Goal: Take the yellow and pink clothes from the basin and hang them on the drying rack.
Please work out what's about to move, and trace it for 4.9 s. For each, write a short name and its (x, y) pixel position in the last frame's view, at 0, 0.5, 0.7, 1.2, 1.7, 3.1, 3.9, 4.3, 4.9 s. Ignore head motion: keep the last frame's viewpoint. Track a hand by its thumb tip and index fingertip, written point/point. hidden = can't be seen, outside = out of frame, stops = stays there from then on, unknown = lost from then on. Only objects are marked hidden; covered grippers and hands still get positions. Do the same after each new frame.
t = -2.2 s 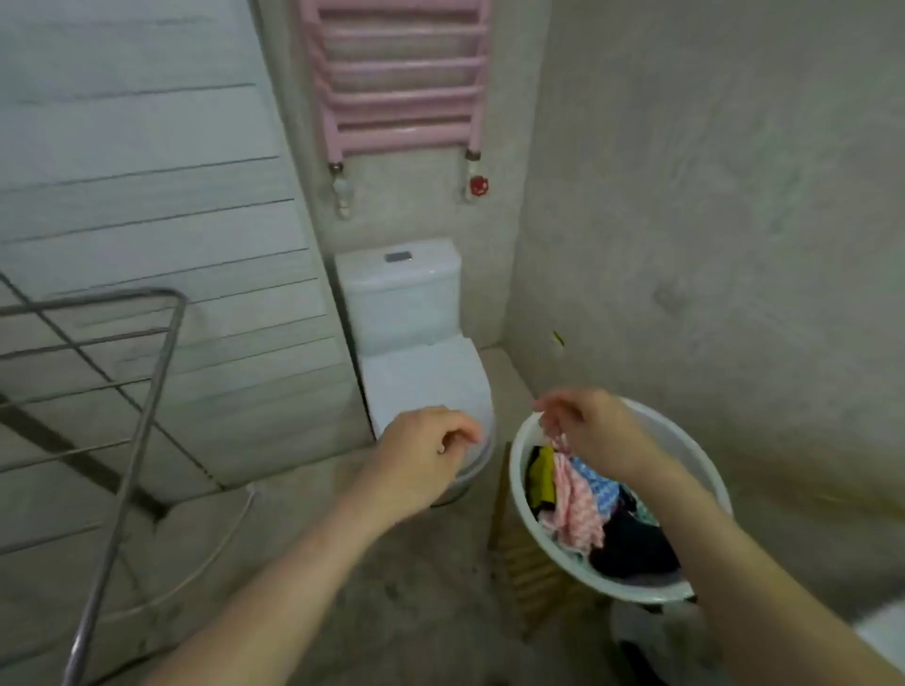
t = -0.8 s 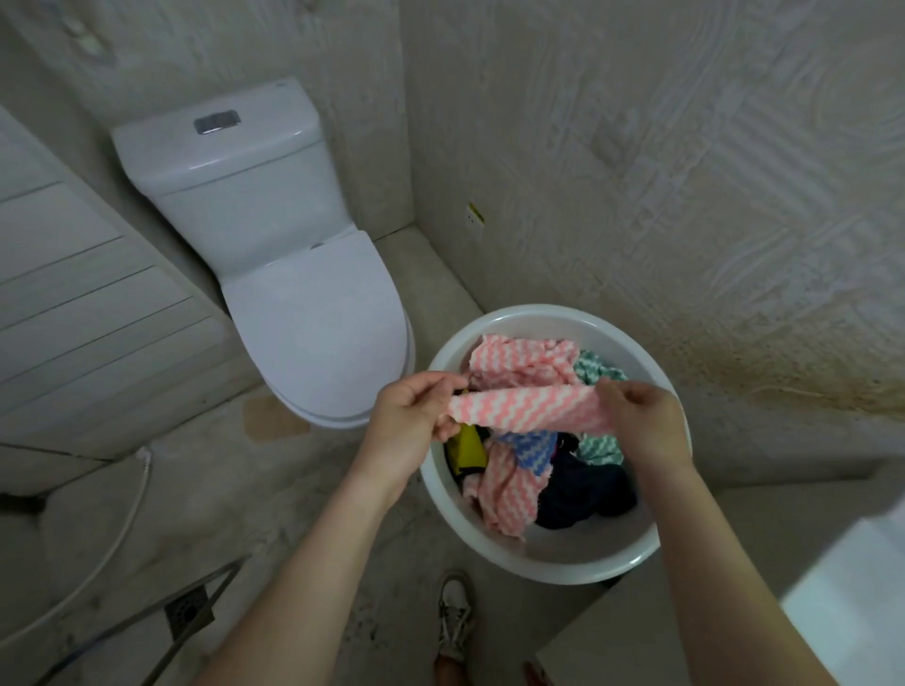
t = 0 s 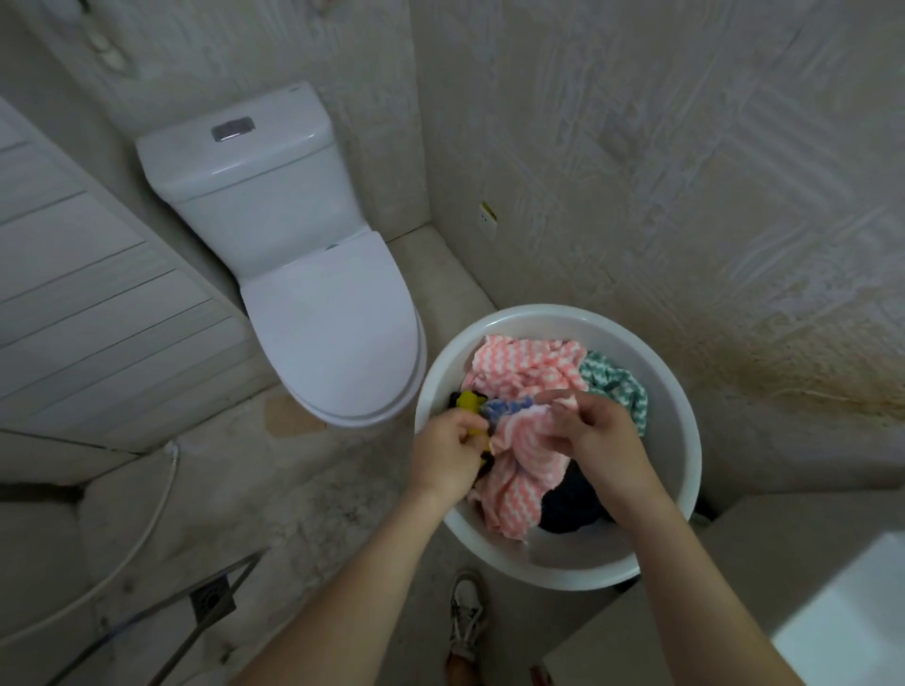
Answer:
yellow cloth with dark backing: (471, 410) (437, 493) (381, 486) outside hidden outside outside outside outside
pink zigzag cloth: (532, 438) (482, 477) (475, 376) outside hidden outside outside outside outside
left hand: (481, 430)/(490, 428) (499, 395)/(486, 388) (399, 414)/(360, 462) outside/(31, 668) unknown
right hand: (553, 403)/(533, 402) (502, 406)/(488, 406) (467, 388)/(469, 385) outside/(17, 532) unknown

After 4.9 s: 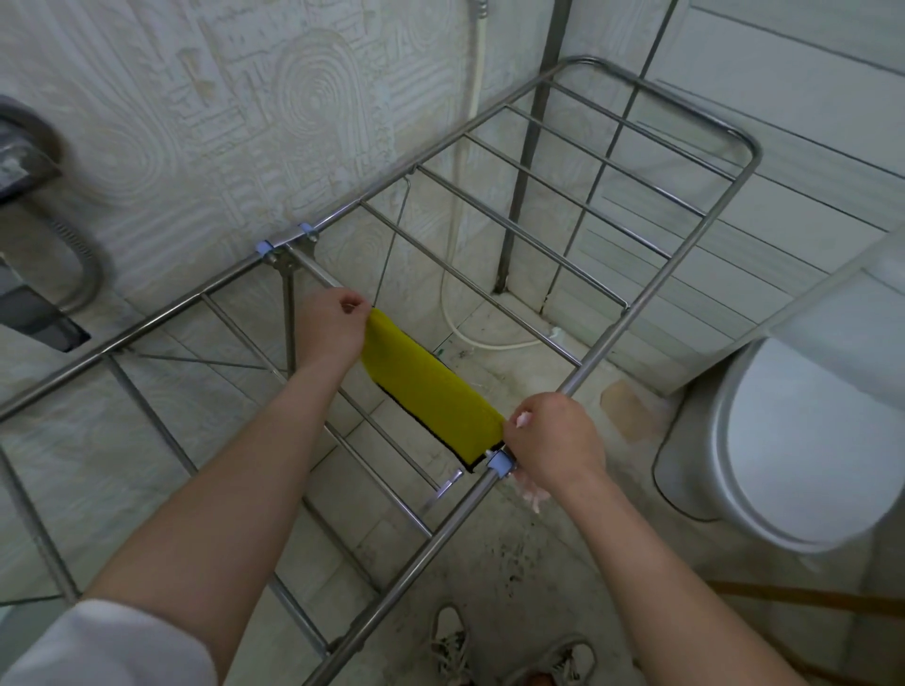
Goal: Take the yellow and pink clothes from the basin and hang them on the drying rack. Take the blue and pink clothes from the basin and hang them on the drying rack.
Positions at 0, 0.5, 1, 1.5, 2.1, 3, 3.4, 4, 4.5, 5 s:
pink zigzag cloth: (529, 488) (525, 487) (557, 478) (429, 485) (375, 426) (341, 480) (346, 492) (377, 504) (391, 491) (391, 491)
left hand: (365, 301)/(367, 303) (412, 342)/(399, 318) (549, 457)/(554, 456) (444, 417)/(451, 431) (294, 340)/(319, 342) (278, 448)/(315, 430) (283, 451)/(305, 426) (350, 469)/(377, 445) (392, 479)/(400, 433) (701, 494)/(722, 503)
right hand: (530, 421)/(527, 444) (509, 424)/(504, 435) (547, 395)/(525, 376) (528, 321)/(508, 352) (459, 392)/(453, 417) (331, 564)/(346, 571) (403, 507)/(408, 515) (409, 502)/(429, 514) (442, 489)/(437, 464) (762, 507)/(742, 495)

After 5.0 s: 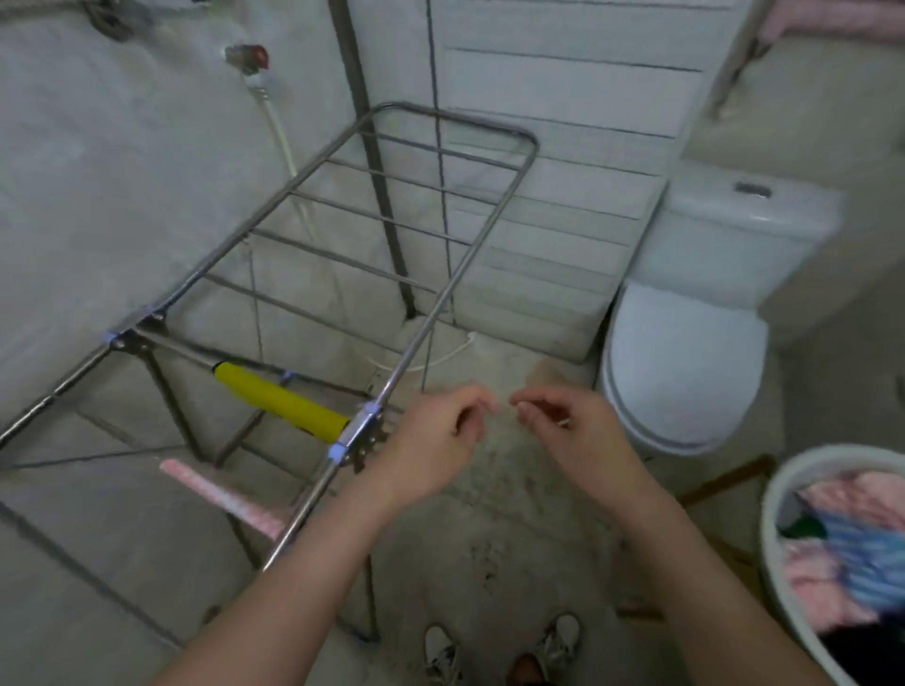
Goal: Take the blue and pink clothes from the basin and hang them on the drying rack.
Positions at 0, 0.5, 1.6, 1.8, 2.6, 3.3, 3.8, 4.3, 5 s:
pink zigzag cloth: (820, 583) (820, 583) outside (897, 592) outside (741, 349) (566, 292) (428, 278) (350, 268)
blue zigzag cloth: (865, 559) outside outside outside outside (878, 331) (615, 266) (488, 218) (400, 251)
left hand: (477, 413)/(493, 415) (810, 528)/(841, 546) outside outside outside (745, 309)/(762, 287) (565, 225)/(563, 230) (497, 215)/(483, 228) (300, 240)/(305, 230)
right hand: (517, 408)/(503, 404) outside/(890, 543) outside outside outside (762, 290)/(731, 299) (576, 244)/(557, 251) (458, 229)/(459, 207) (379, 267)/(380, 290)

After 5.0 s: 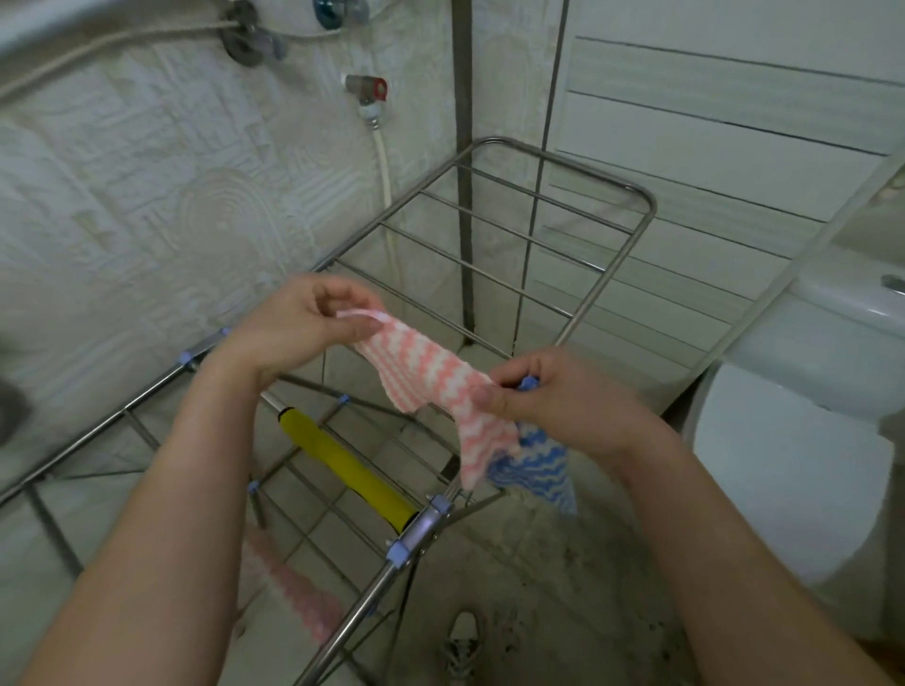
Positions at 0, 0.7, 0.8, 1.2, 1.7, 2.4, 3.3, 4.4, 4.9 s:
pink zigzag cloth: (436, 382) (445, 386) (441, 399) (432, 414) (421, 407) (419, 352) stops
blue zigzag cloth: (537, 464) (509, 437) (499, 423) (521, 439) (500, 457) (483, 404) (440, 280) (475, 333) (470, 332)
left hand: (379, 327)/(388, 320) (412, 322)/(412, 324) (413, 320)/(413, 323) (405, 333)/(397, 325) (388, 371)/(377, 360) (481, 390)/(492, 386) (394, 248)/(397, 243) (457, 288)/(453, 274) (434, 315)/(426, 309)
right hand: (470, 389)/(466, 412) (493, 367)/(507, 385) (492, 361)/(507, 376) (475, 387)/(484, 384) (461, 421)/(478, 431) (496, 411)/(480, 371) (497, 313)/(487, 318) (534, 322)/(543, 302) (513, 353)/(512, 353)

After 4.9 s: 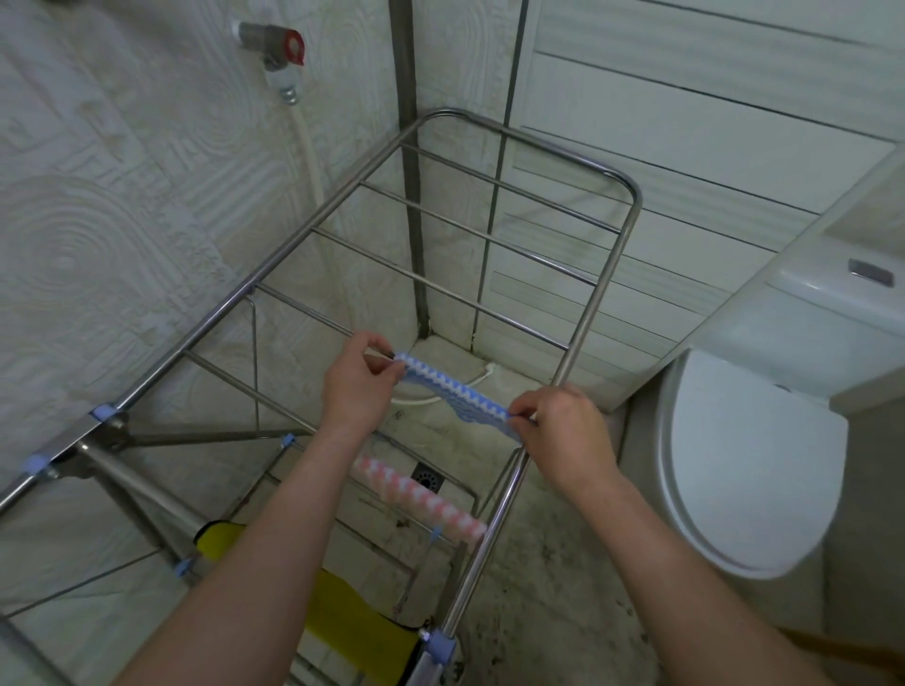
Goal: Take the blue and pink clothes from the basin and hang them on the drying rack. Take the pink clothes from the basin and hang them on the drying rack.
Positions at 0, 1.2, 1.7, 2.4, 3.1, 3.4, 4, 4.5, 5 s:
blue zigzag cloth: (457, 395) (480, 406) stops
left hand: (403, 362)/(392, 355) (517, 384)/(519, 378) outside outside outside outside outside outside outside
right hand: (511, 411)/(508, 408) (622, 439)/(609, 407) outside outside outside outside outside outside outside

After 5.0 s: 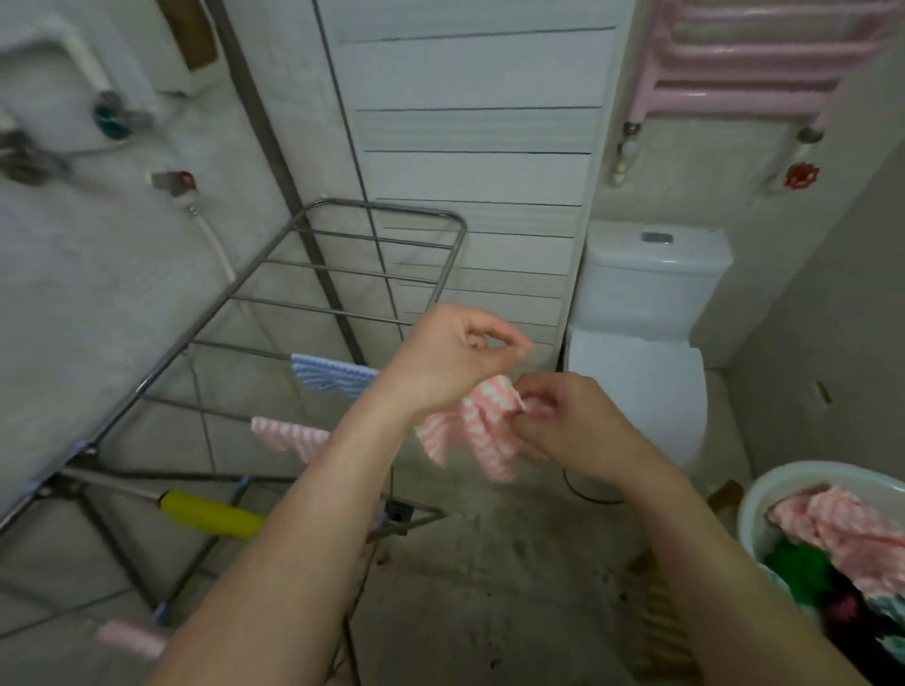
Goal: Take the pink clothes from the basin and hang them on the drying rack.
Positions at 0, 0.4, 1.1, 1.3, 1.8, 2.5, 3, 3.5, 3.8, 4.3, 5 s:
pink zigzag cloth: (460, 424) (355, 384) (378, 201) (372, 228) (366, 292) (371, 290) (371, 284) (381, 276) (352, 215) stops
pink zigzag cloth: (506, 450) (499, 415) (458, 258) (442, 293) (434, 311) (425, 333) (432, 330) (440, 326) (431, 294) (404, 261) (387, 258)
left hand: (527, 351)/(530, 350) (375, 366)/(375, 356) (333, 219)/(335, 213) (333, 262)/(338, 254) (329, 334)/(334, 339) (366, 318)/(369, 311) (362, 316)/(364, 308) (376, 311)/(378, 299) (429, 289)/(427, 284) (396, 237)/(402, 250) (352, 260)/(350, 253)
right hand: (503, 413)/(516, 427) (441, 337)/(448, 360) (421, 211)/(430, 230) (412, 255)/(419, 269) (392, 337)/(403, 348) (407, 317)/(404, 320) (400, 313)/(401, 315) (408, 307)/(406, 305) (414, 264)/(398, 252) (406, 248)/(388, 229) (411, 225)/(401, 232)

